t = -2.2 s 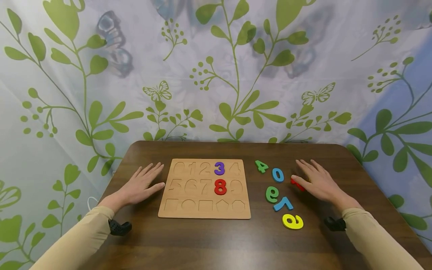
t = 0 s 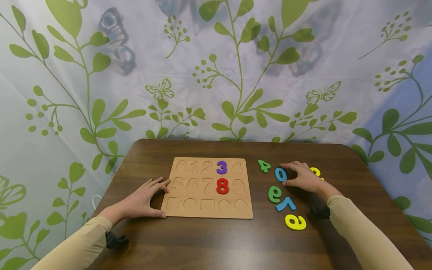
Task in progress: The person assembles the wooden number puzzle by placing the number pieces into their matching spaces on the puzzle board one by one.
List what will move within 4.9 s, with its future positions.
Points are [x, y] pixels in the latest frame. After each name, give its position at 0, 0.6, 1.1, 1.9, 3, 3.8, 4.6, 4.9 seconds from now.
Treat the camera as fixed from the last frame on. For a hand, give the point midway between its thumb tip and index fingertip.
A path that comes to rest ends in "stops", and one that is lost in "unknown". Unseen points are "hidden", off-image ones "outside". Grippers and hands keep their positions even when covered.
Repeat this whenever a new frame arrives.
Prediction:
blue number 0 piece: [281, 175] [281, 176] [280, 176] [277, 174] [231, 165] [190, 168] [181, 166] [181, 166]
right hand: [285, 175] [285, 177] [285, 177] [281, 175] [234, 168] [194, 169] [184, 167] [184, 166]

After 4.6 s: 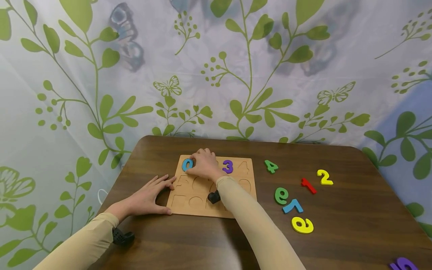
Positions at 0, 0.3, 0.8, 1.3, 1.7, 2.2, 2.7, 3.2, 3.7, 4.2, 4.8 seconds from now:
red number 1 piece: [308, 185] [308, 185] [308, 185] [308, 185] [308, 185] [308, 185] [308, 185] [308, 185] [308, 185] [300, 185] [296, 184]
right hand: [190, 166] [190, 164] [189, 164] [189, 163] [202, 155] [234, 154] [274, 159] [309, 176] [316, 185] [306, 186] [301, 185]

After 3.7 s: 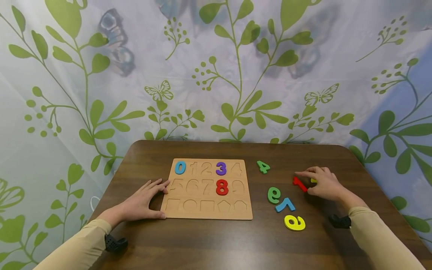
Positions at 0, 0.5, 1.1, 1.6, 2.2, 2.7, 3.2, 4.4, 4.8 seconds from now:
red number 1 piece: [300, 184] [291, 183] [287, 183] [287, 183] [287, 183] [287, 184] [281, 173] [217, 164] [204, 164]
right hand: [306, 183] [297, 185] [292, 183] [291, 184] [292, 184] [292, 185] [286, 174] [220, 166] [208, 166]

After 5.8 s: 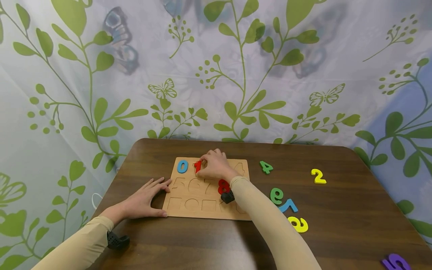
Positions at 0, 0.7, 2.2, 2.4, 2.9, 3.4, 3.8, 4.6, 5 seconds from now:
right hand: [201, 168] [200, 168] [224, 150] [235, 151] [267, 156] [300, 167] [315, 171] [325, 176] [321, 177]

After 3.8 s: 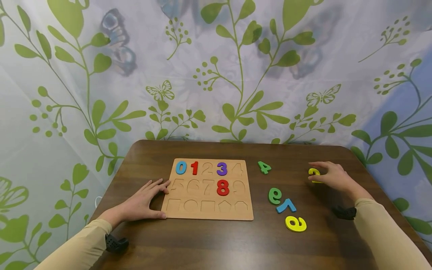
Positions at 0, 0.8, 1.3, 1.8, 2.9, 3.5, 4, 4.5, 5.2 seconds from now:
yellow number 2 piece: [315, 175] [315, 175] [311, 175] [311, 175] [310, 175] [309, 173] [288, 163] [261, 160] [229, 162]
right hand: [313, 171] [323, 175] [318, 176] [317, 176] [317, 176] [316, 174] [294, 164] [266, 162] [233, 165]

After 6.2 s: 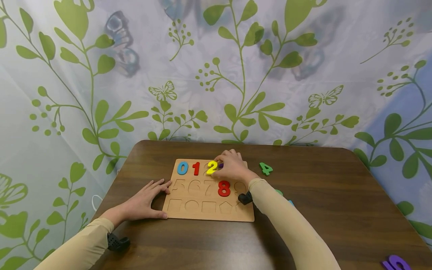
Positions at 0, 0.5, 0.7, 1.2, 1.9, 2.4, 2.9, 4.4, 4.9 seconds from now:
right hand: [216, 169] [213, 169] [213, 170] [212, 170] [230, 158] [255, 156] [270, 168] [276, 162] [279, 167]

